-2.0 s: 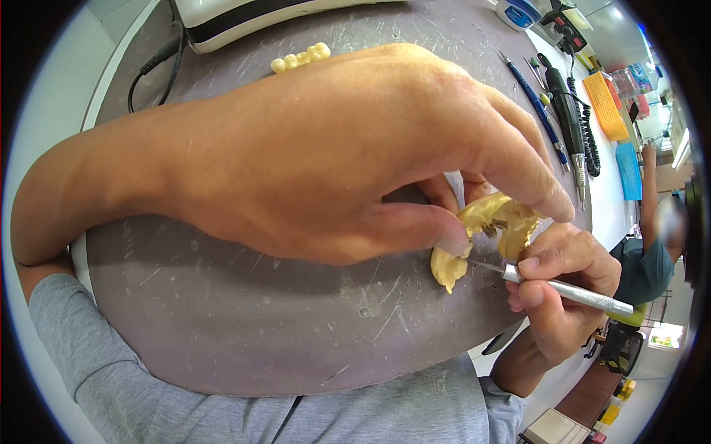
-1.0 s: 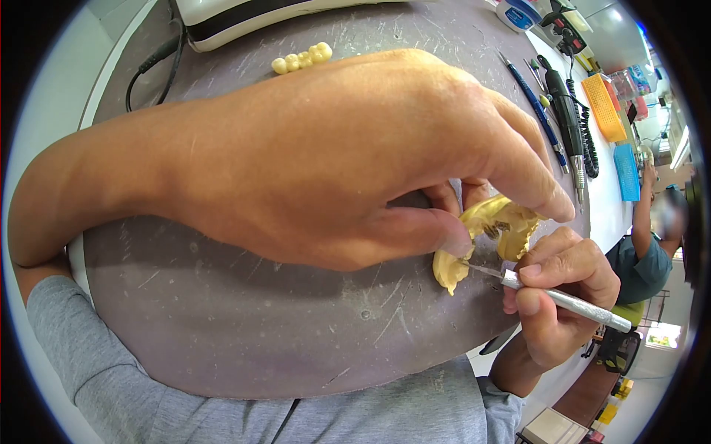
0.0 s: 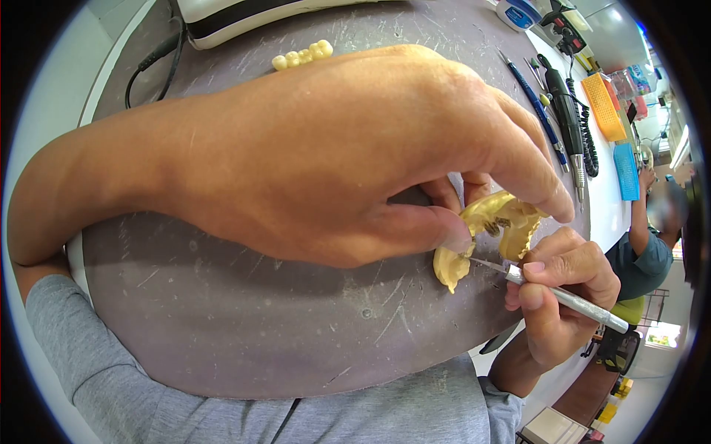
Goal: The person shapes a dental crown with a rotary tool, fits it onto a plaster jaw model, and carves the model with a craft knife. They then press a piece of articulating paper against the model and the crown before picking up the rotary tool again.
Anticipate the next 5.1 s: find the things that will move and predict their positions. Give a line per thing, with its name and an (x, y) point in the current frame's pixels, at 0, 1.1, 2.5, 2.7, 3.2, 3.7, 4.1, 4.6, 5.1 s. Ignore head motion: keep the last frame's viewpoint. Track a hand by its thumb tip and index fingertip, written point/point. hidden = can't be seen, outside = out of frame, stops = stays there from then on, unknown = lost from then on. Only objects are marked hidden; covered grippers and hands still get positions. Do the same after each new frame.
yellow plaster jaw model: (487, 215) (441, 203) (485, 237) (481, 237) (478, 236) (476, 225) (474, 236) (476, 236) (499, 218)
silver craft knife: (555, 293) (538, 334) (503, 323) (507, 323) (516, 325) (514, 335) (511, 333) (511, 330) (500, 340)
left hand: (474, 253)/(547, 207) (426, 274)/(478, 176) (456, 296)/(407, 216) (457, 296)/(405, 212) (454, 301)/(404, 213) (418, 276)/(385, 231) (411, 262)/(412, 248) (423, 266)/(404, 240) (447, 301)/(385, 224)
right hand: (514, 291)/(531, 271) (509, 320)/(549, 305) (463, 292)/(511, 294) (476, 293)/(515, 296) (469, 295)/(519, 294) (491, 301)/(516, 292) (493, 299)/(512, 301) (489, 299)/(513, 292) (475, 306)/(502, 299)

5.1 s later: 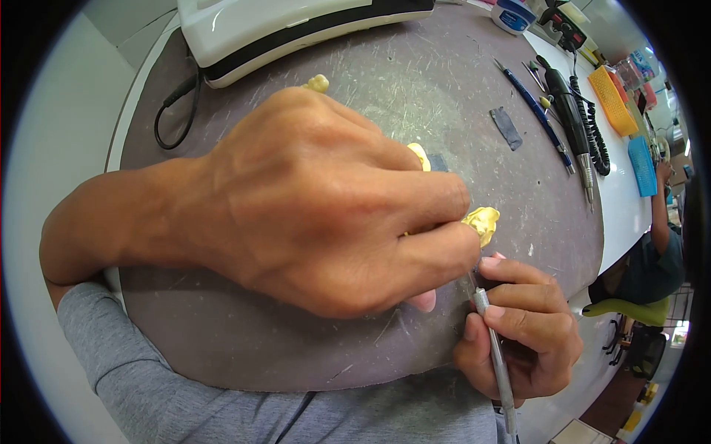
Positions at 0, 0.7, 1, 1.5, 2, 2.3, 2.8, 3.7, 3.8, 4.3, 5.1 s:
yellow plaster jaw model: (480, 224) (458, 250) (466, 233) (488, 208) (504, 196) (486, 191) (484, 198) (496, 204) (497, 204) (500, 208) (436, 70)
silver craft knife: (494, 346) (532, 268) (559, 285) (542, 292) (545, 296) (560, 286) (575, 269) (506, 317) (507, 317) (503, 318) (524, 124)
left hand: (435, 305)/(371, 235) (421, 285)/(369, 220) (410, 317)/(467, 178) (436, 199)/(488, 162) (443, 181)/(486, 155) (440, 181)/(489, 164) (440, 164)/(467, 166) (443, 208)/(457, 192) (443, 209)/(459, 195) (449, 205)/(467, 192) (423, 33)/(437, 34)
right hand: (471, 313)/(493, 304) (473, 265)/(499, 207) (484, 256)/(514, 224) (483, 272)/(501, 253) (477, 277)/(511, 245) (511, 240)/(530, 225) (553, 237)/(556, 211) (485, 275)/(518, 277) (484, 275)/(517, 277) (480, 277)/(514, 282) (555, 167)/(560, 121)

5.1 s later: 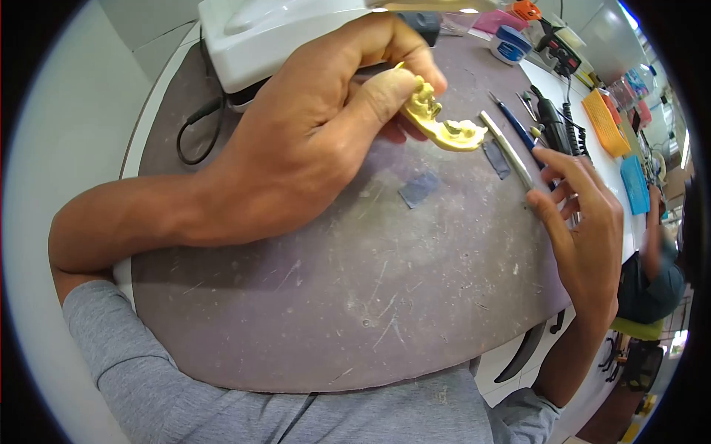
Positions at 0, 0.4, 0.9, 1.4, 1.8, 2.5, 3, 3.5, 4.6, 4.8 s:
yellow plaster jaw model: (431, 117) (494, 262) (494, 129) (439, 150) (441, 149) (442, 152) (444, 154) (447, 153) (440, 156) (439, 155)
silver craft knife: (511, 155) (504, 147) (493, 135) (480, 121) stops
ivory dental crown bridge: (309, 123) (309, 123) (420, 79) (492, 166) (470, 142) (458, 158) stops
left hand: (422, 85)/(434, 82) (419, 309)/(450, 277) (439, 258)/(469, 232) (423, 161)/(443, 123) (433, 154)/(449, 102) unknown
right hand: (538, 194)/(545, 152) (456, 122)/(434, 98) (444, 90)/(437, 75) (503, 176)/(504, 160) (473, 156)/(475, 147) (455, 167)/(459, 155) (453, 171)/(456, 155) (462, 163)/(460, 147) (457, 172)/(460, 152) (457, 177)/(460, 158)

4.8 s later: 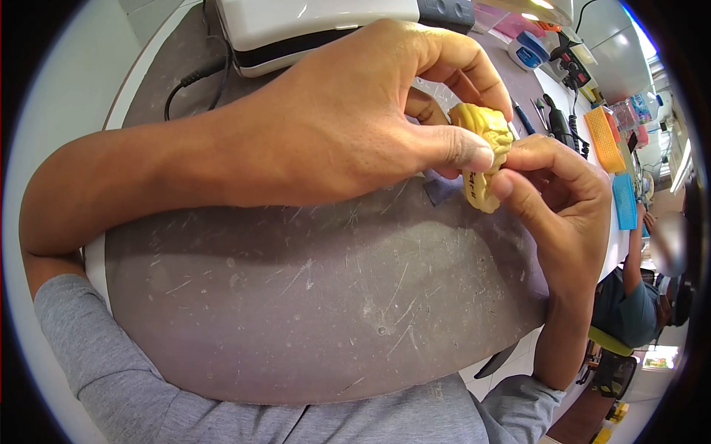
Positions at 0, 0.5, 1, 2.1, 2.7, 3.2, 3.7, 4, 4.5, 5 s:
yellow plaster jaw model: (484, 155) (496, 145) (508, 146) (505, 171) (502, 185) (497, 183) (497, 184) (497, 184) (497, 184) (506, 180)
ivory dental crown bridge: (498, 164) (509, 162) (519, 155) (522, 185) (512, 197) (512, 194) (513, 195) (513, 195) (512, 200) (512, 201)
left hand: (484, 155)/(485, 118) (509, 132)/(501, 113) (513, 143)/(505, 108) (509, 177)/(508, 150) (492, 210)/(494, 160) (492, 203)/(496, 157) (493, 204)/(500, 158) (497, 206)/(500, 160) (498, 206)/(503, 161) (511, 197)/(510, 148)
right hand: (493, 180)/(495, 160) (494, 211)/(513, 131) (503, 207)/(529, 164) (496, 218)/(532, 164) (512, 205)/(507, 184) (505, 210)/(499, 186) (497, 217)/(499, 193) (496, 218)/(501, 192) (506, 207)/(507, 188) (510, 215)/(514, 186)

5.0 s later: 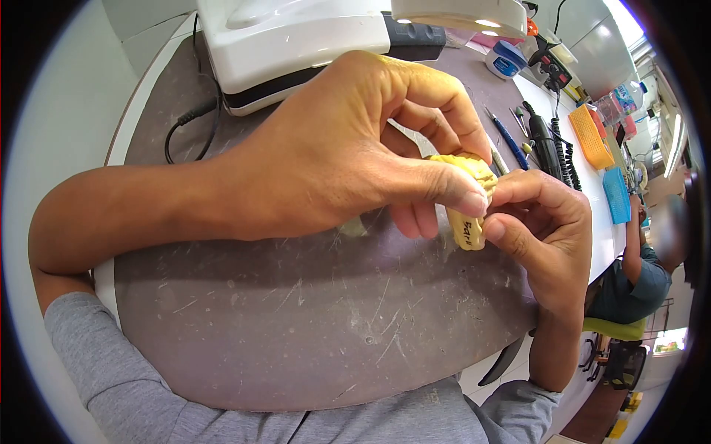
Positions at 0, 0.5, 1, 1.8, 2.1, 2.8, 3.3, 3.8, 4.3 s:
yellow plaster jaw model: (471, 195) (471, 198) (473, 204) (443, 225) (437, 232) (469, 279) (473, 286) stops
silver craft knife: (500, 160) (500, 160) (500, 160) (551, 169) (570, 333) (492, 380) (489, 376) (485, 379) (500, 385)
ivory dental crown bridge: (483, 212) (484, 213) (484, 213) (498, 192) stops
left hand: (474, 210)/(475, 164) (465, 211)/(463, 162) (464, 220)/(472, 175) (404, 236)/(410, 218) (401, 245)/(452, 206) (434, 317)/(496, 226) (457, 320)/(514, 237) (460, 324)/(512, 239) (458, 323)/(510, 246)
right hand: (480, 226)/(485, 198) (476, 230)/(480, 202) (481, 228)/(479, 204) (555, 206)/(563, 180) (553, 333)/(582, 301) (443, 360)/(493, 356) (438, 360)/(486, 352) (437, 372)/(478, 358) (447, 371)/(498, 354)

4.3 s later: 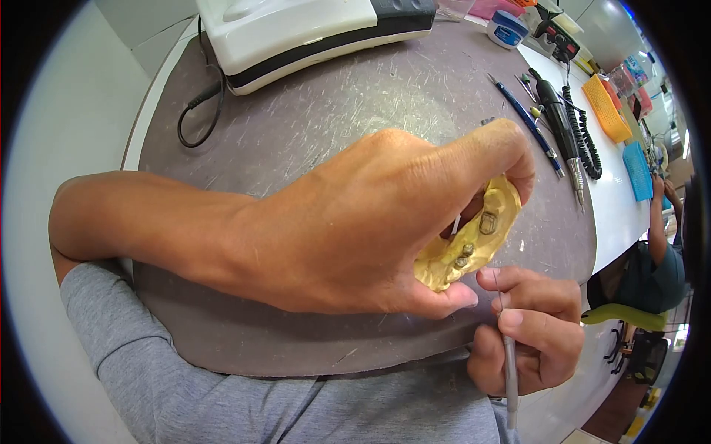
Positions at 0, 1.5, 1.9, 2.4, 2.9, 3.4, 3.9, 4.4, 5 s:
silver craft knife: (509, 350) (493, 340) (493, 340) (497, 339) (494, 341) (495, 341) (499, 343) (489, 340) (492, 344)
right hand: (452, 335)/(506, 313) (460, 323)/(481, 301) (459, 323)/(482, 303) (464, 321)/(484, 304) (463, 324)/(477, 305) (459, 324)/(478, 304) (464, 327)/(485, 307) (455, 320)/(480, 301) (458, 322)/(482, 307)

